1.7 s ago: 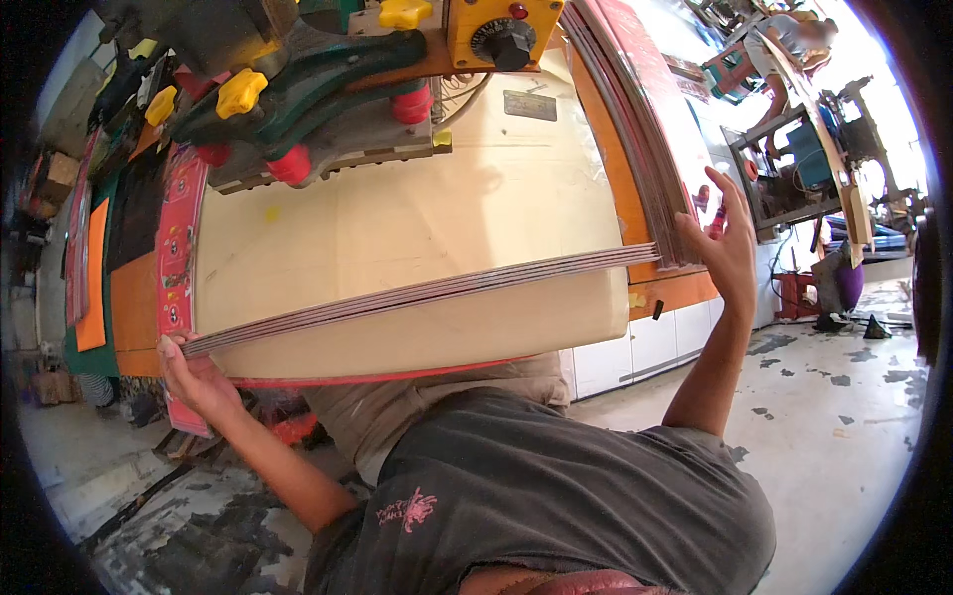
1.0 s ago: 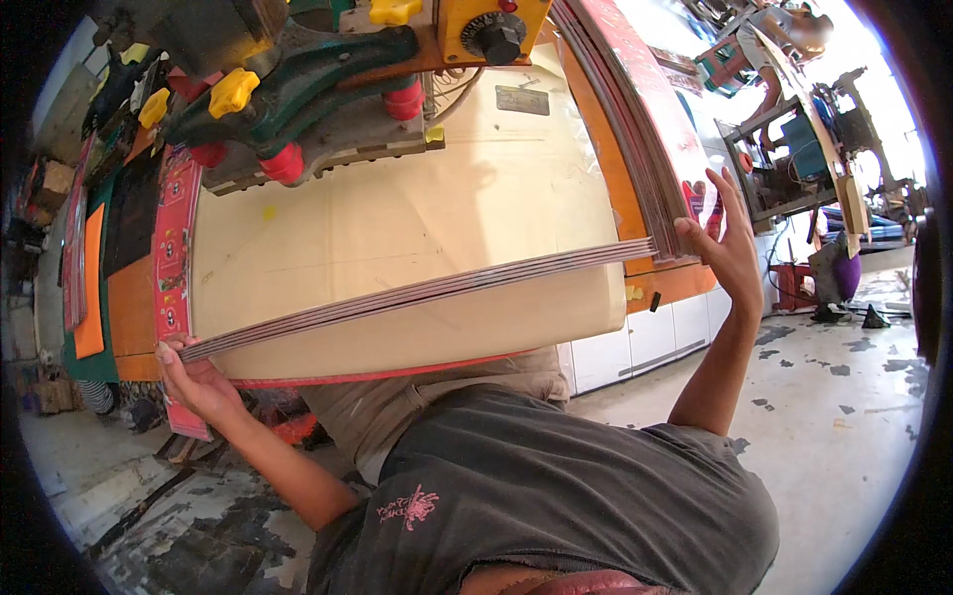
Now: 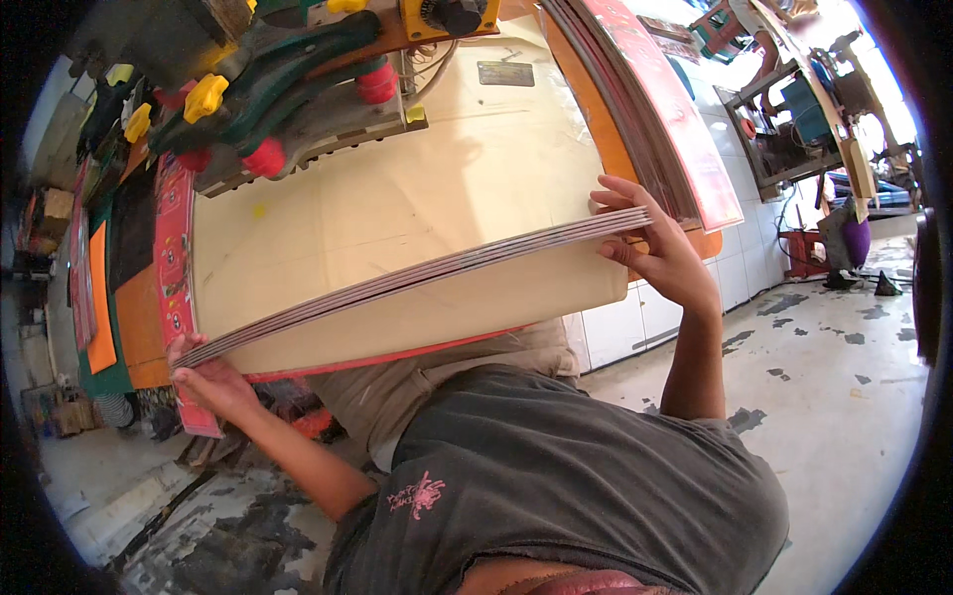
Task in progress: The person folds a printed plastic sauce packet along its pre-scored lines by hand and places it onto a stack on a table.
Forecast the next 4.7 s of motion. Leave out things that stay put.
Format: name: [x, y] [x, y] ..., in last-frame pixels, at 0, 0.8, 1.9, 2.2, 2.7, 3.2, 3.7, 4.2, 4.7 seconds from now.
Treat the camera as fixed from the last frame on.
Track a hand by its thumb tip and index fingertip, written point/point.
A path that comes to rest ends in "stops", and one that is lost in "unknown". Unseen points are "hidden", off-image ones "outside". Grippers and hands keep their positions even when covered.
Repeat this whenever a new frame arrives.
bundle of red printed sauce packet strips: [417, 274] [427, 288] [613, 215] [660, 180] [752, 65] [698, 49] [678, 69] [672, 81] [672, 86]
left hand: [174, 376]/[187, 340] [200, 321]/[208, 326] [212, 306]/[231, 297] [211, 307]/[225, 302] [217, 302]/[229, 300] [229, 303]/[239, 301] [237, 302]/[245, 302] stops
right hand: [606, 246]/[608, 186] [648, 217]/[625, 200] [822, 254]/[810, 229] [822, 270]/[812, 249] [819, 223]/[807, 213] [794, 177]/[778, 169] [777, 189]/[759, 184] [766, 206]/[735, 204] [749, 215]/[731, 241]

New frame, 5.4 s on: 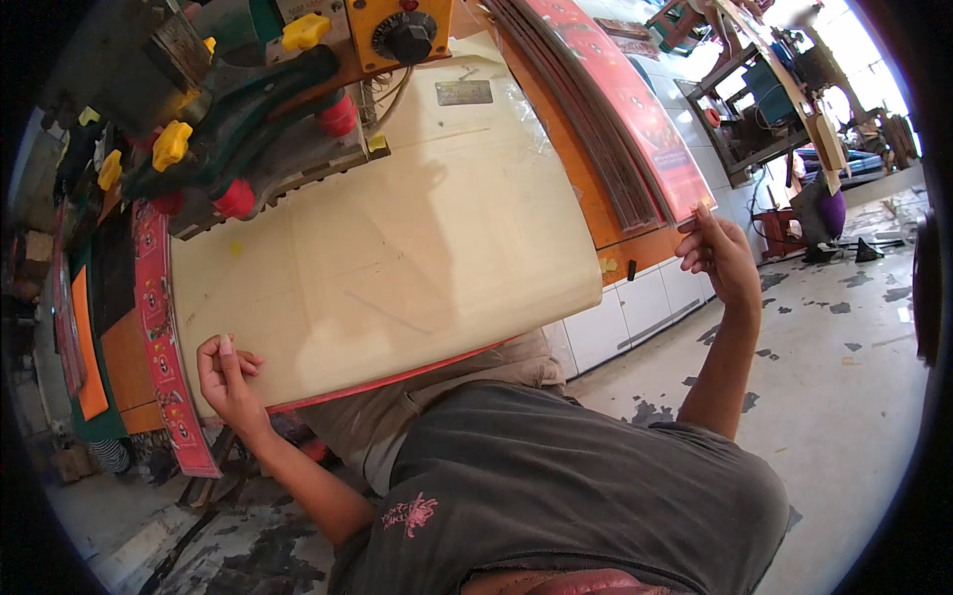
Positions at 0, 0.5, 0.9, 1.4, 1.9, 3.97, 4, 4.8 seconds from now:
bundle of red printed sauce packet strips: [622, 88] [621, 88] [590, 64] stops
right hand: [707, 205]/[686, 228] [704, 198]/[684, 227] [697, 188]/[740, 161] [649, 199]/[724, 152] [647, 199]/[729, 145] [526, 13]/outside [526, 12]/outside [518, 7]/outside

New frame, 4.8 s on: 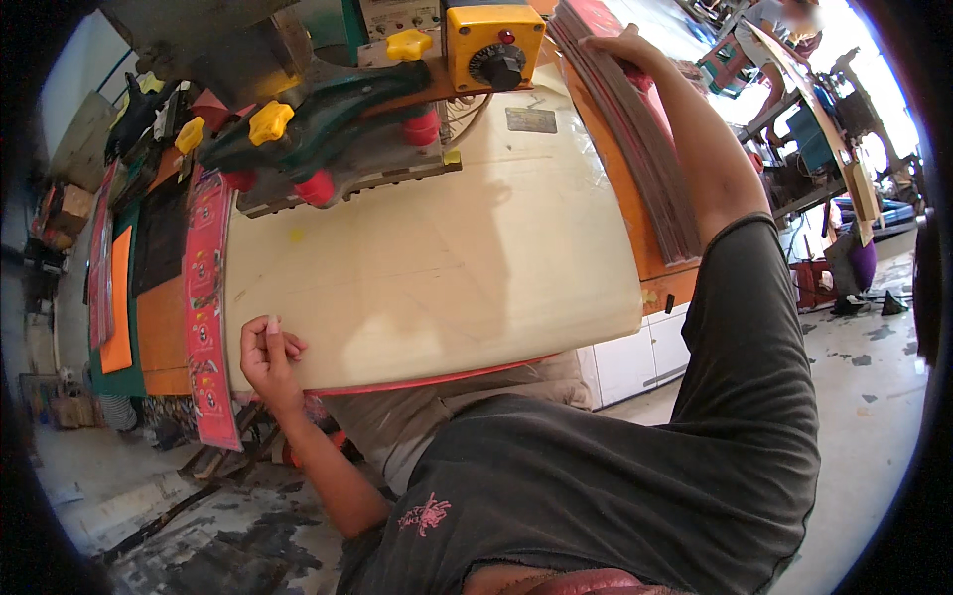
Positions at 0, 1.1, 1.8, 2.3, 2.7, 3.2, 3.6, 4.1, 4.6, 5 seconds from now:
long red packet in clear sleeve: [204, 292] [204, 292] [204, 292] [204, 292] [204, 292] [204, 266] [205, 274] [204, 267] [203, 291] [180, 295]
left hand: [273, 321]/[279, 324] [282, 316]/[288, 320] [281, 314]/[288, 318] [271, 319]/[283, 321] [222, 273]/[217, 276] [241, 250]/[199, 241] [235, 254]/[183, 237] [237, 259]/[180, 246] [197, 254]/[174, 269] [151, 263]/[148, 284]
right hand: [585, 41]/[632, 34] [590, 53]/[586, 36] [441, 309]/[451, 300] [334, 302]/[333, 290] [329, 316]/[324, 300] [394, 423]/[380, 446] [369, 414]/[351, 432] [371, 413]/[345, 429] stops

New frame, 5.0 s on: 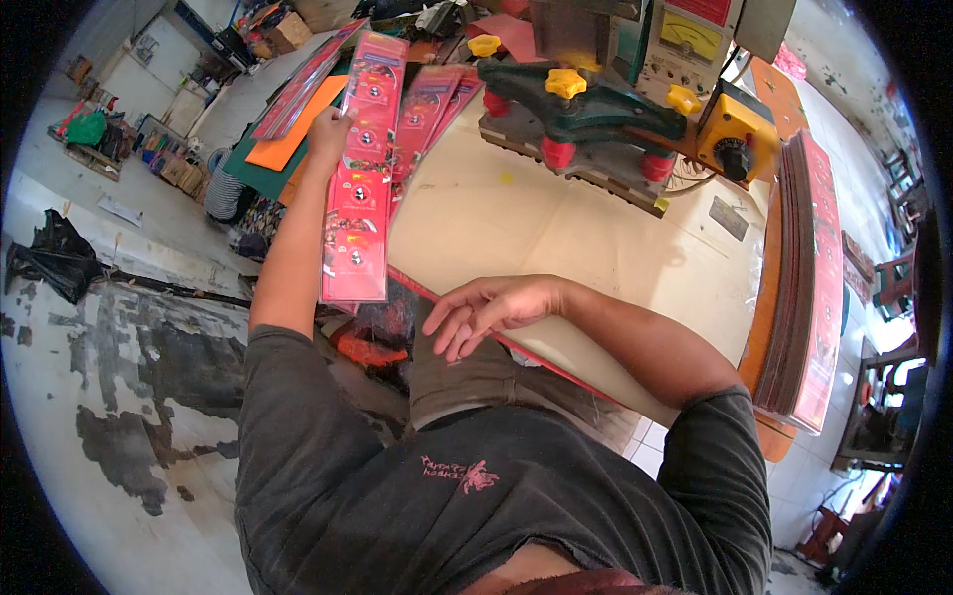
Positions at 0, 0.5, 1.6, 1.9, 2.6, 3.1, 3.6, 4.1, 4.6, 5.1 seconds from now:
long red packet in clear sleeve: [366, 152] [337, 138] [379, 161] [380, 160] [332, 188] [342, 212] [387, 235] [429, 271] [416, 294] [415, 286]
left hand: [360, 112]/[345, 124] [278, 106]/[284, 113] [393, 180]/[403, 172] [398, 182]/[407, 175] [356, 251]/[355, 233] [363, 307]/[367, 294] [370, 341]/[375, 330] [378, 362]/[382, 350] [414, 312]/[419, 300] [424, 286]/[428, 285]
right hand: [472, 339]/[430, 333] [463, 258]/[452, 264] [463, 255]/[455, 277] [458, 258]/[451, 273] [465, 260]/[444, 257] [465, 259]/[443, 267] [467, 252]/[442, 269] [505, 161]/[494, 150] [474, 232]/[465, 213] [504, 200]/[492, 110]

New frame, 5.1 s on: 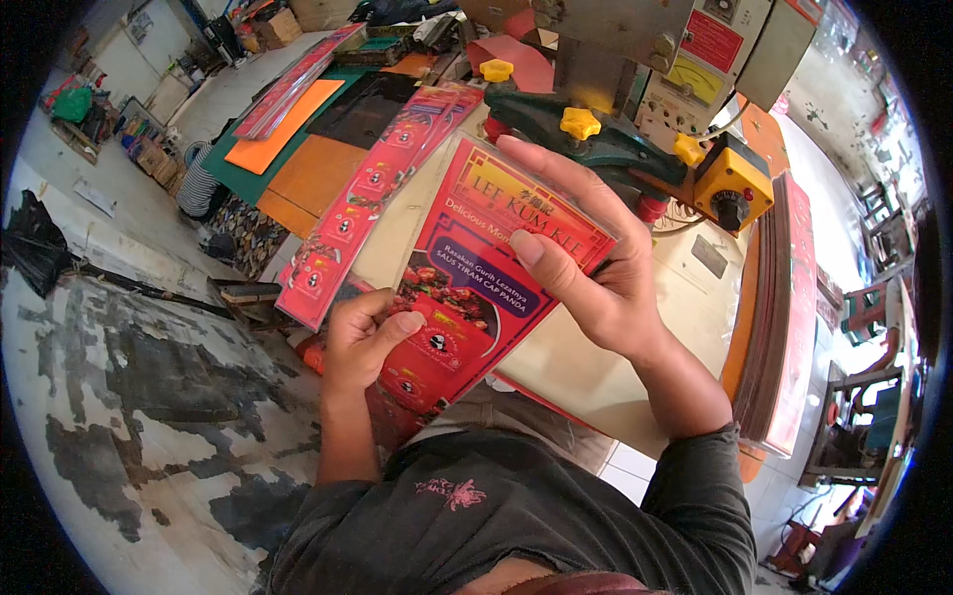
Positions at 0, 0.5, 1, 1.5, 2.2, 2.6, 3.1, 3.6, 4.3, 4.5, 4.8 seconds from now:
long red packet in clear sleeve: [442, 335] [446, 334] [445, 334] [422, 360] [452, 418] [459, 468] [473, 463] [478, 465] [454, 395] [423, 384] [438, 421]
left hand: [416, 315]/[418, 313] [433, 312]/[429, 318] [431, 310]/[432, 307] [405, 351]/[402, 339] [435, 425]/[433, 409] [433, 476]/[463, 465] [451, 473]/[464, 465] [467, 479]/[477, 464] [464, 414]/[478, 396] [431, 382]/[435, 362] [424, 401]/[424, 400]
right hand: [524, 245]/[517, 149] [537, 218]/[522, 163] [538, 224]/[524, 165] [500, 310]/[529, 322] [507, 443]/[515, 425] [487, 493]/[478, 474] [487, 478]/[491, 461] [500, 474]/[494, 464] [500, 414]/[499, 393] [479, 397]/[497, 378] [474, 441]/[501, 425]

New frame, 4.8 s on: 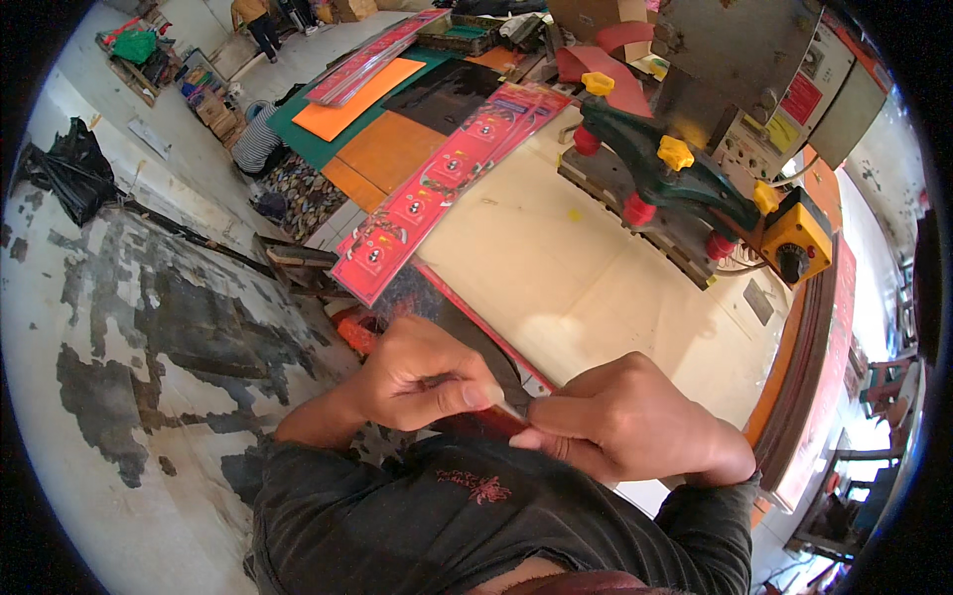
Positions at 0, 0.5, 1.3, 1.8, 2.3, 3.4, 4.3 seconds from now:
long red packet in clear sleeve: [499, 419] [509, 411] [483, 322] [503, 308] [357, 253] [411, 230] [426, 286]
left hand: [489, 398]/[486, 396] [501, 391]/[495, 390] [486, 316]/[480, 295] [450, 283]/[444, 298] [275, 211]/[292, 193] [298, 237]/[302, 224] [391, 264]/[382, 222]
right hand: [532, 445]/[559, 433] [535, 440]/[562, 428] [631, 312]/[634, 321] [662, 229]/[651, 246] [598, 318]/[606, 303] [594, 323]/[603, 317] [613, 446]/[623, 419]

